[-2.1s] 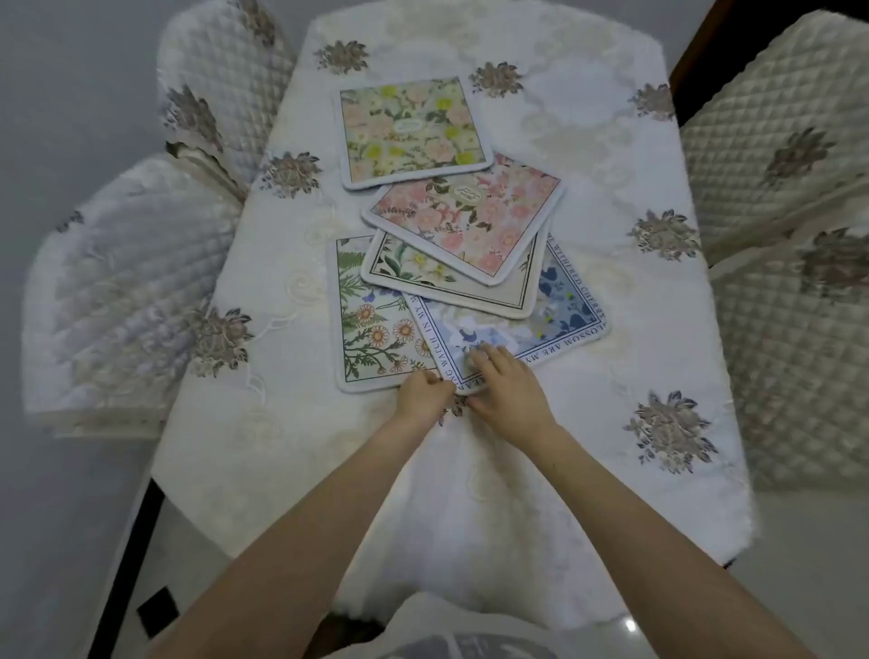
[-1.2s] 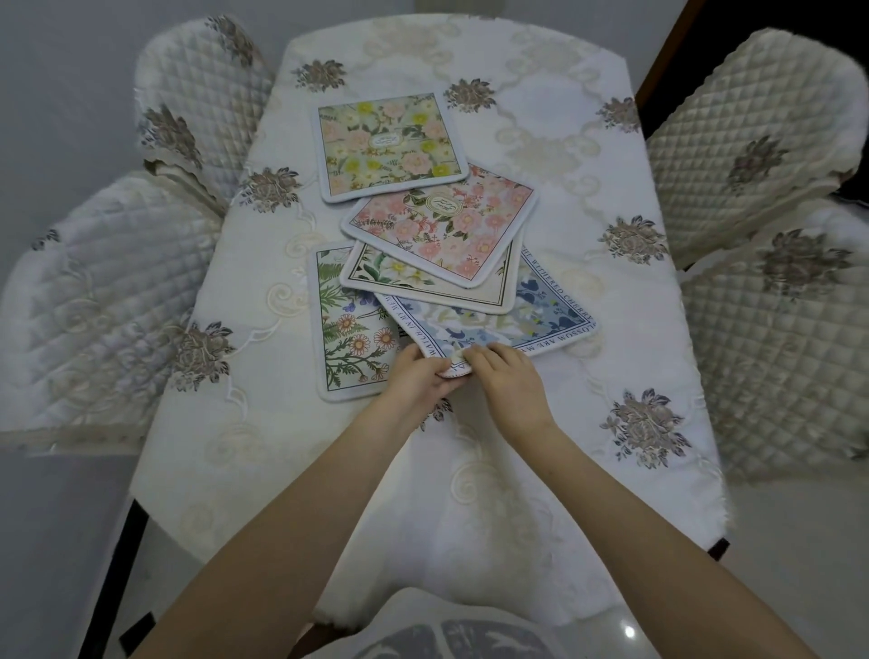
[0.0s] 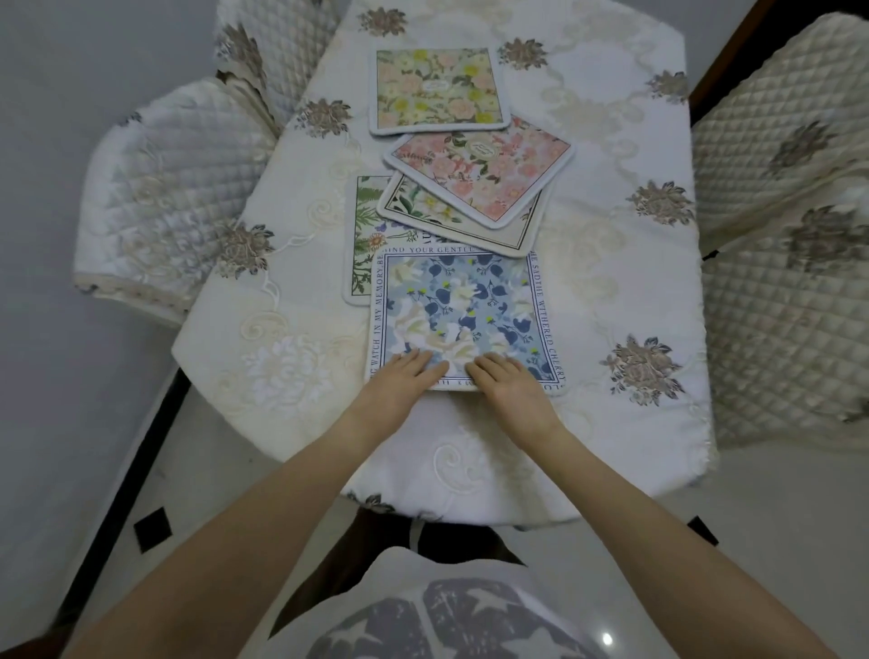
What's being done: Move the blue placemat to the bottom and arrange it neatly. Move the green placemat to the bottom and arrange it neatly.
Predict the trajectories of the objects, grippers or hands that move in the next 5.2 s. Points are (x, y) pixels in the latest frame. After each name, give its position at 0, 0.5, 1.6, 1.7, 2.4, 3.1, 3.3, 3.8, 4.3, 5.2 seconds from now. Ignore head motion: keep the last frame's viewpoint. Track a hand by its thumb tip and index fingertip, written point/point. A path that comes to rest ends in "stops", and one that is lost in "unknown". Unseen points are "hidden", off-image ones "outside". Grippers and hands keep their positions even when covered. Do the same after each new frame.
blue floral placemat: (462, 314) (449, 362) (439, 401) (437, 416) (437, 416) (437, 416) (437, 416) (437, 416) (437, 416) hidden
green fern and daisy placemat: (387, 234) (387, 234) (387, 234) (387, 234) (415, 236) (416, 237) (422, 238) (436, 253) (445, 330) (439, 393)
left hand: (399, 380)/(444, 353) (372, 434)/(418, 411) (395, 469)/(402, 451) (402, 446)/(411, 427) (361, 302)/(371, 267) (383, 287)/(386, 263) (382, 282)/(389, 260) (358, 303)/(396, 270) (351, 398)/(398, 368) (372, 498)/(383, 451)
right hand: (503, 398)/(478, 366) (472, 454)/(451, 415) (446, 478)/(443, 448) (454, 447)/(452, 415) (439, 294)/(429, 262) (460, 285)/(447, 270) (463, 296)/(439, 261) (486, 310)/(452, 270) (485, 417)/(458, 378) (476, 509)/(447, 471)

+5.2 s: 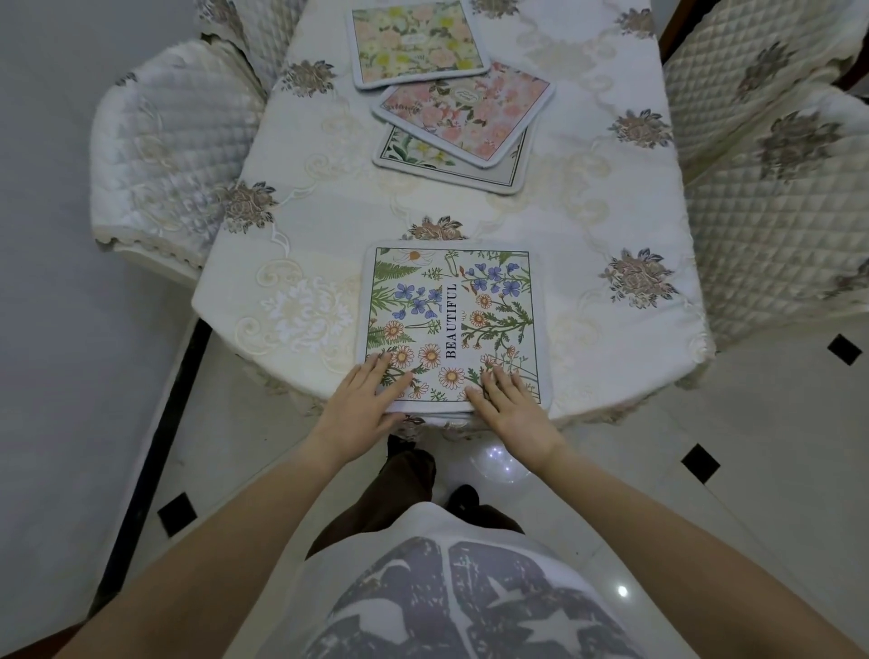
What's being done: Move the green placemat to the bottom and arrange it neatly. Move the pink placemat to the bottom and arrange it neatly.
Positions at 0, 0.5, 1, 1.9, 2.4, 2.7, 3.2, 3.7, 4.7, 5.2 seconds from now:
pink floral placemat: (464, 109) (464, 109) (464, 109) (464, 109) (464, 104) (463, 110) (451, 167) (446, 228) (450, 311) (454, 318)
left hand: (404, 409)/(408, 367) (400, 408)/(406, 370) (419, 352)/(419, 318) (421, 121)/(431, 95) (436, 146)/(444, 116) (423, 142)/(441, 116) (412, 205)/(438, 174) (385, 282)/(429, 244) (421, 400)/(430, 364) (422, 402)/(434, 371)
right hand: (501, 407)/(470, 376) (508, 442)/(483, 401) (477, 359)/(474, 332) (453, 142)/(454, 115) (463, 149)/(465, 125) (472, 160)/(465, 128) (479, 220)/(460, 184) (494, 292)/(466, 251) (517, 406)/(480, 361) (490, 414)/(491, 385)

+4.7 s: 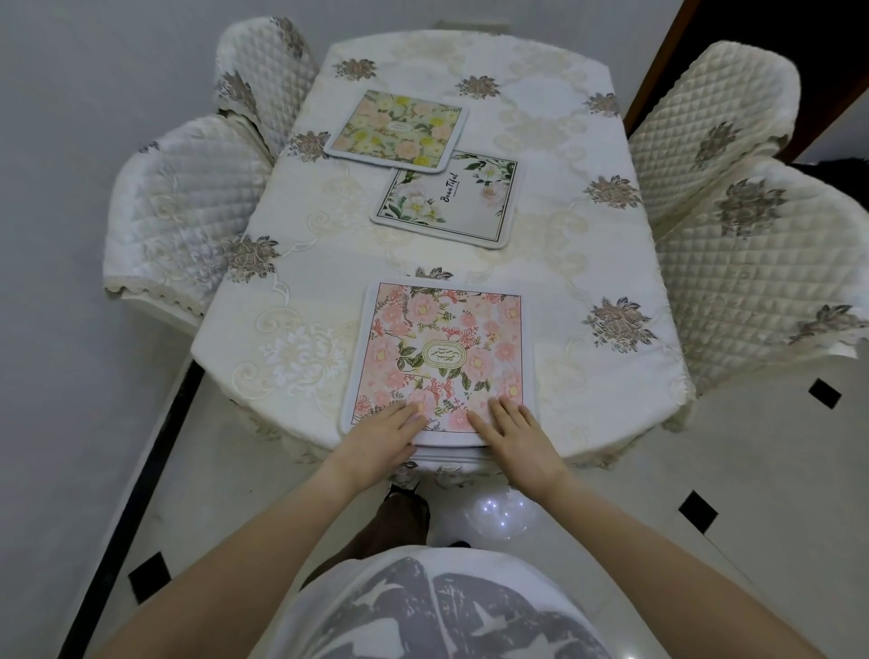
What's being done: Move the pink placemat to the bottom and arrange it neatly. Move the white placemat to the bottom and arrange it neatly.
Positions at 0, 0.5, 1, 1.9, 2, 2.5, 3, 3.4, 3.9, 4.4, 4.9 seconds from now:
pink floral placemat: (443, 356) (446, 362) (447, 362) (449, 407) (449, 407) (449, 407) (449, 407) (449, 407) (449, 407) (449, 407) hidden
white placemat with black border: (449, 194) (449, 194) (449, 194) (449, 194) (449, 194) (449, 194) (450, 196) (449, 216) (442, 273) (443, 337) (442, 360)
left hand: (415, 443)/(423, 407) (416, 445)/(427, 414) (420, 443)/(424, 419) (423, 230)/(425, 211) (420, 226)/(421, 206) (419, 227)/(426, 211) (407, 220)/(430, 204) (400, 247)/(431, 222) (397, 319)/(427, 291) (393, 412)/(434, 376) (411, 444)/(433, 411)
right hand: (509, 448)/(472, 404) (483, 456)/(483, 427) (484, 455)/(486, 425) (454, 233)/(458, 209) (457, 229)/(461, 207) (470, 234)/(458, 216) (481, 232)/(464, 212) (493, 262)/(465, 233) (485, 324)/(464, 296) (493, 414)/(469, 381) (479, 455)/(473, 422)

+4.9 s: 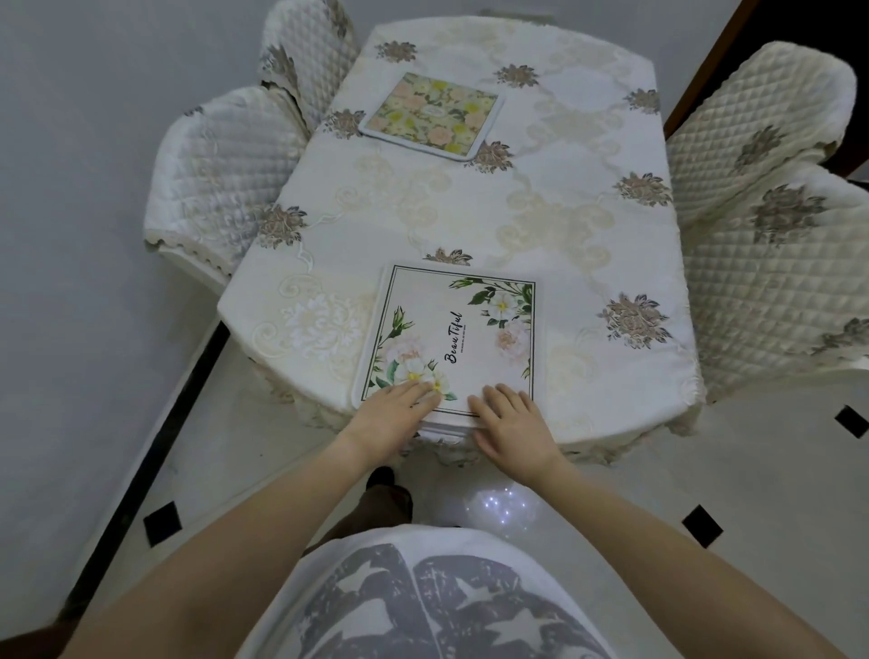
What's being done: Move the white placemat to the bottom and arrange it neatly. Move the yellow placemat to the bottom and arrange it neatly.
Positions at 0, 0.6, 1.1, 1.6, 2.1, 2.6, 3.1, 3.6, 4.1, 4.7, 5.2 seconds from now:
left hand: (415, 413)/(438, 384) (408, 356)/(409, 326) (247, 314)/(249, 271) (156, 235)/(163, 194) (195, 179)/(215, 149) (199, 156)/(228, 136) (174, 104)/(207, 92) (239, 84)/(267, 72) (336, 72)/(362, 61) (372, 133)/(396, 122) (375, 113)/(396, 108)
right hand: (479, 430)/(477, 399) (434, 357)/(443, 328) (294, 319)/(317, 280) (210, 250)/(236, 213) (232, 192)/(256, 168) (232, 176)/(260, 162) (196, 126)/(225, 115) (263, 102)/(290, 94) (342, 91)/(367, 74) (383, 138)/(408, 118) (412, 110)/(419, 108)

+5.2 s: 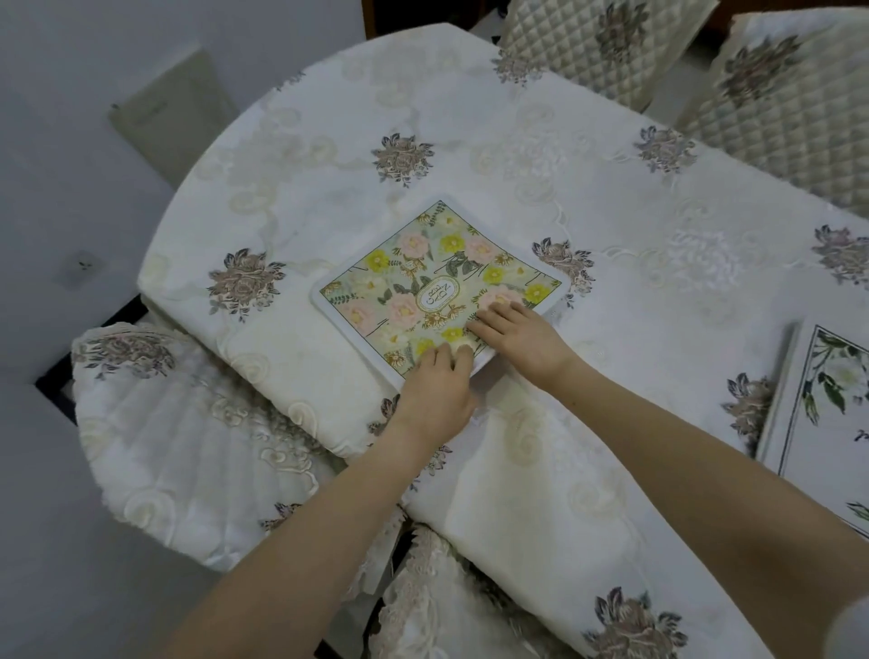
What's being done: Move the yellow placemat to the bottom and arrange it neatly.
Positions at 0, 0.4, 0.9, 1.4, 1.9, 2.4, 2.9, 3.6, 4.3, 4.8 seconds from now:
yellow floral placemat: (437, 295) (442, 307) (501, 327) (672, 407) (800, 517) outside outside outside outside outside
left hand: (462, 387)/(461, 349) (420, 399)/(451, 336) (448, 407)/(494, 352) (635, 537)/(708, 484) outside/(863, 641) outside outside outside outside outside
right hand: (500, 330)/(471, 314) (533, 342)/(494, 314) (605, 371)/(576, 341) (848, 492)/(820, 453) outside outside outside outside outside outside

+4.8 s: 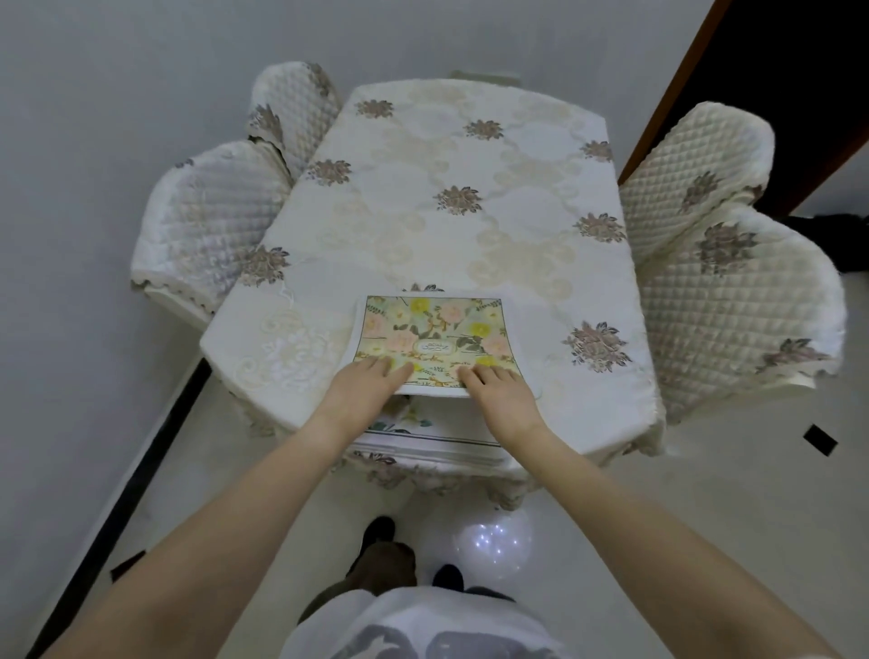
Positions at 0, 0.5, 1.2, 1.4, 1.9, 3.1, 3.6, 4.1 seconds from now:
yellow floral placemat: (433, 342) (429, 355) (427, 355) (427, 353) (428, 354) (430, 362) stops
left hand: (369, 393)/(409, 355) (387, 424)/(403, 382) (390, 448)/(401, 393) (400, 404)/(402, 379) (429, 316)/(430, 285) (361, 352)/(345, 346) (369, 367)/(353, 353) (401, 385)/(395, 351)
right hand: (492, 405)/(464, 368) (469, 427)/(451, 396) (442, 452)/(451, 404) (438, 427)/(448, 394) (412, 441)/(418, 376) (502, 377)/(518, 377) (496, 384)/(512, 386) (451, 392)/(463, 362)

